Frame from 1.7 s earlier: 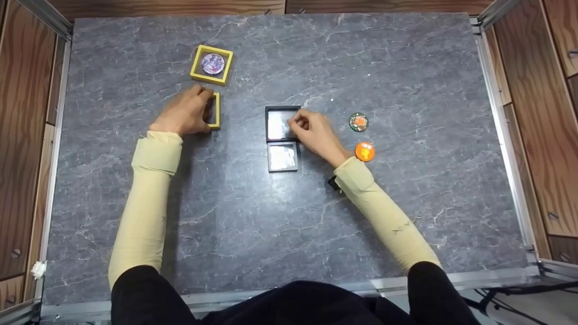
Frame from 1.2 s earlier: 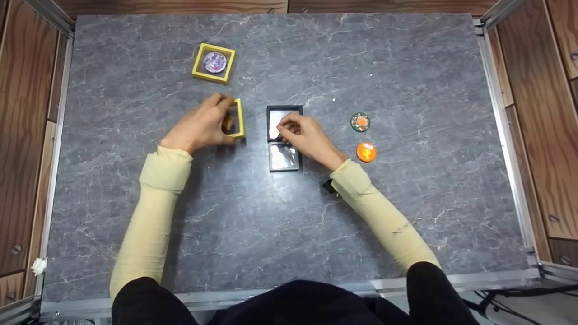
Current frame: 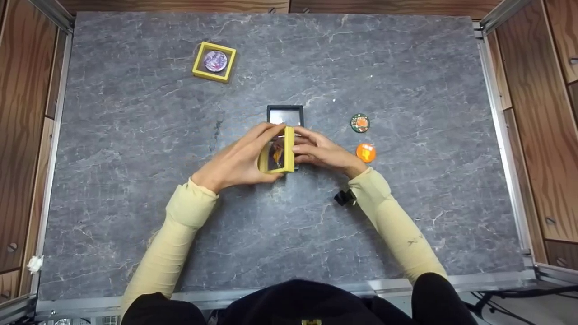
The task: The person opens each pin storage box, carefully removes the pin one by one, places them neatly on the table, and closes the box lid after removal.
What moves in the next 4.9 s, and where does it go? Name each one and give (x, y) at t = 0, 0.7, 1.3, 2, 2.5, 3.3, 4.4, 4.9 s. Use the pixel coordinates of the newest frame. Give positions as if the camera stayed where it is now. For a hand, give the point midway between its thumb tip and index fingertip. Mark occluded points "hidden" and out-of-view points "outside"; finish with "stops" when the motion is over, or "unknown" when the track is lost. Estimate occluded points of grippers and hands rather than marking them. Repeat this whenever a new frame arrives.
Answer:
yellow frame pin box: (278, 151) (291, 159) (293, 161) (296, 160) (291, 156) (275, 153) (237, 152) (236, 154)
purple and orange round pin: (276, 153) (289, 162) (291, 163) (294, 163) (283, 159) (271, 156) (235, 152) (233, 154)
left hand: (293, 156) (307, 163) (308, 165) (311, 163) (299, 158) (275, 153) (228, 154) (227, 156)
right hand: (295, 143) (303, 151) (301, 155) (305, 153) (307, 151) (291, 163) (257, 159) (256, 160)

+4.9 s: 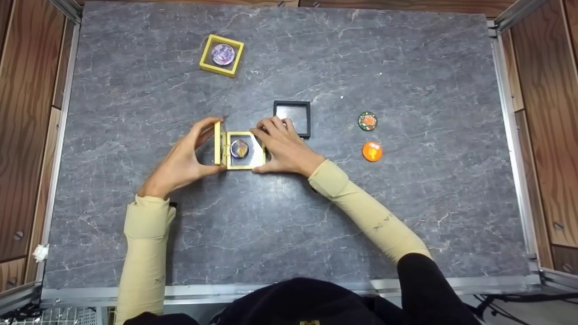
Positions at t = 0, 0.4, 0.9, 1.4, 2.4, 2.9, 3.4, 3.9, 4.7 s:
purple and orange round pin: (238, 149) (238, 150) (238, 149) (238, 149) (317, 117) (339, 119) (342, 122) stops
left hand: (232, 151) (234, 150) (233, 150) (234, 151) (237, 151) (237, 151) (238, 151) (236, 151) (247, 153)
right hand: (261, 156) (260, 156) (245, 153) (244, 156) (319, 122) (342, 123) (344, 126) (344, 127) (282, 137)

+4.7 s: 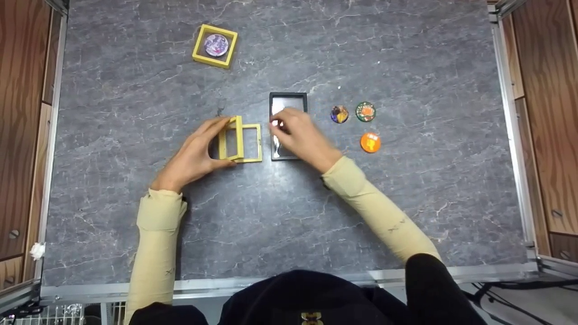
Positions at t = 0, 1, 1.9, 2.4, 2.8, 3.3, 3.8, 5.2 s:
yellow frame pin box: (215, 45) (215, 45) (215, 45) (215, 45) (215, 45) (217, 45) (217, 47) (220, 62)
purple and white round pin: (216, 45) (216, 45) (216, 45) (216, 45) (216, 45) (218, 45) (220, 46) (222, 62)
left hand: (243, 146) (253, 147) (253, 148) (250, 136) (233, 91) (225, 65) (225, 54) (234, 70)
right hand: (279, 130) (267, 136) (269, 137) (268, 138) (263, 125) (258, 111) (248, 96) (250, 85)

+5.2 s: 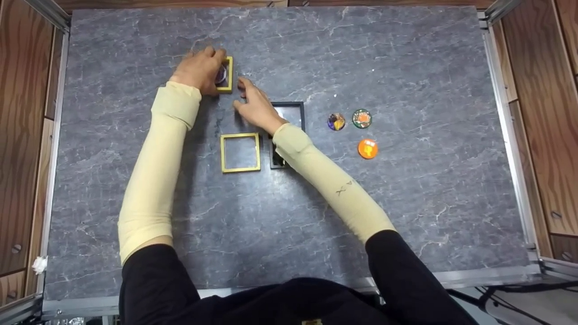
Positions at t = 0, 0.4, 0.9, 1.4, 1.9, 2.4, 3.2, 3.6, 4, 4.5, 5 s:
yellow frame pin box: (218, 74) (223, 84) (226, 95) (234, 111) (250, 122) (258, 124) (260, 125) (263, 122) (264, 119) (257, 118) (251, 115)
purple and white round pin: (219, 74) (224, 85) (223, 96) (231, 111) (249, 123) (256, 124) (258, 126) (259, 122) (260, 122) (253, 121) (249, 117)
left hand: (231, 81) (234, 91) (237, 104) (247, 118) (263, 128) (271, 128) (274, 130) (276, 127) (272, 125) (265, 122) (256, 117)
right hand: (248, 96) (245, 95) (248, 96) (257, 109) (266, 114) (270, 115) (271, 119) (274, 117) (277, 119) (277, 115) (280, 111)

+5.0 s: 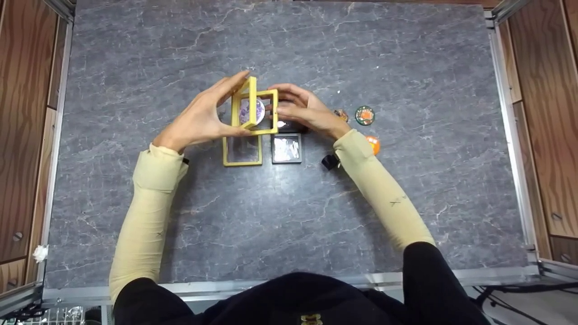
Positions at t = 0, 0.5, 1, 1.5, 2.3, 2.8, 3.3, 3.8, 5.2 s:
yellow frame pin box: (254, 108) (250, 104) (242, 98) (237, 100) (239, 103) stops
purple and white round pin: (252, 111) (249, 107) (241, 100) (239, 100) (240, 103) stops
left hand: (259, 110) (249, 104) (234, 97) (227, 99) (231, 104) stops
right hand: (283, 106) (278, 112) (269, 110) (265, 110) (266, 111) (267, 112) (266, 109) (259, 105) (245, 114)

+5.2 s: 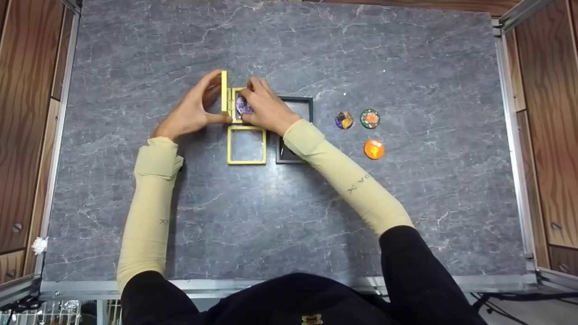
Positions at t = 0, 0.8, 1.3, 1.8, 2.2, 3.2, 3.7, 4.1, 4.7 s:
purple and white round pin: (246, 106) (268, 109) (296, 119) (320, 132) (333, 141) (343, 146) (343, 145) (343, 145) hidden
left hand: (238, 103) (238, 104) (239, 104) (239, 103) (239, 104) (241, 104) (243, 104) (245, 104) (251, 105)
right hand: (250, 112) (272, 117) (297, 126) (323, 140) (336, 149) (344, 152) (344, 151) (342, 137) (297, 115)

